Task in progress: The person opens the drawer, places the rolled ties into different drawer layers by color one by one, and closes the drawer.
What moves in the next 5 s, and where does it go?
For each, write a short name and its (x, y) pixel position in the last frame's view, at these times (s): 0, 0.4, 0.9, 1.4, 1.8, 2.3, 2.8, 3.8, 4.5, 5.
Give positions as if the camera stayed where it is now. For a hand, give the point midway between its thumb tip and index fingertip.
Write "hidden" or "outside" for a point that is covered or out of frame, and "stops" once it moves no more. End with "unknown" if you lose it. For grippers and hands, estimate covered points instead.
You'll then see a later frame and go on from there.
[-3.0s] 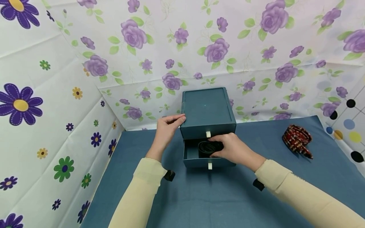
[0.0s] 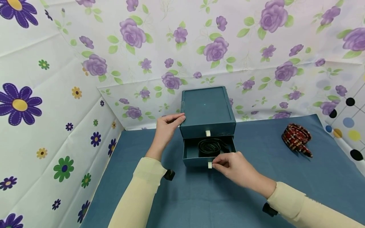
teal drawer with white tab: (209, 161) (209, 161) (209, 161) (210, 159) (210, 158) (209, 154) (209, 153) (209, 150) stops
right hand: (210, 164) (206, 164) (205, 164) (206, 162) (206, 160) (206, 156) (206, 155) (206, 152) (206, 150) (206, 148)

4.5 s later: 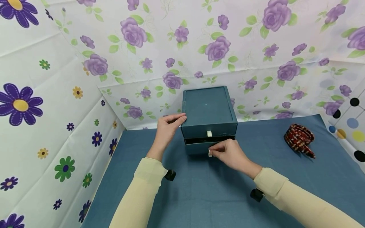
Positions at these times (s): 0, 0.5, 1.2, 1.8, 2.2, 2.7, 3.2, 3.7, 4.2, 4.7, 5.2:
right hand: (207, 150) (207, 148) (206, 146) (206, 145) (207, 145) (207, 153) (205, 153) (206, 153) (206, 154) (206, 156) (207, 158)

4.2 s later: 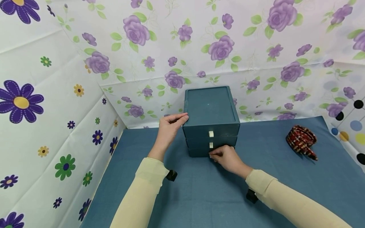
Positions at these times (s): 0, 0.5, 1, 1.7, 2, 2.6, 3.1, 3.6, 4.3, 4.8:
teal drawer with white tab: (210, 153) (211, 154) (211, 156) (211, 161) (211, 162) (212, 165) (212, 167) stops
right hand: (207, 154) (207, 156) (208, 159) (207, 163) (208, 164) (208, 167) (209, 170) (210, 172) (216, 167) (252, 131)

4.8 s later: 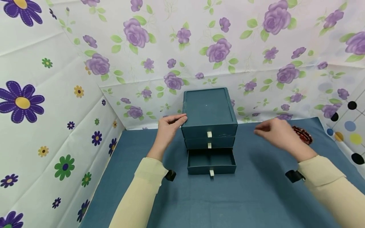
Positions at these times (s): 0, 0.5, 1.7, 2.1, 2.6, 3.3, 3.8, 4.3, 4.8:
rolled red patterned tie: (302, 136) (302, 136) (293, 139) (292, 139) (290, 140) (289, 141) (287, 137) (277, 125) (263, 119)
right hand: (250, 131) (278, 118) (290, 132) (289, 134) (286, 135) (284, 137) (283, 133) (274, 121) (260, 115)

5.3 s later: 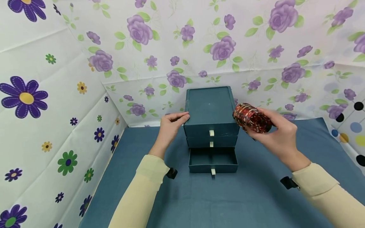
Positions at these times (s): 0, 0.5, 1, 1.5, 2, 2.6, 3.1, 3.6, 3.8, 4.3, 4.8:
rolled red patterned tie: (252, 119) (233, 138) (218, 152) (211, 159) (212, 158) (215, 156) stops
right hand: (249, 120) (232, 139) (217, 153) (211, 160) (210, 158) (211, 156) (210, 158) (210, 158) (211, 157) (216, 151) (213, 170)

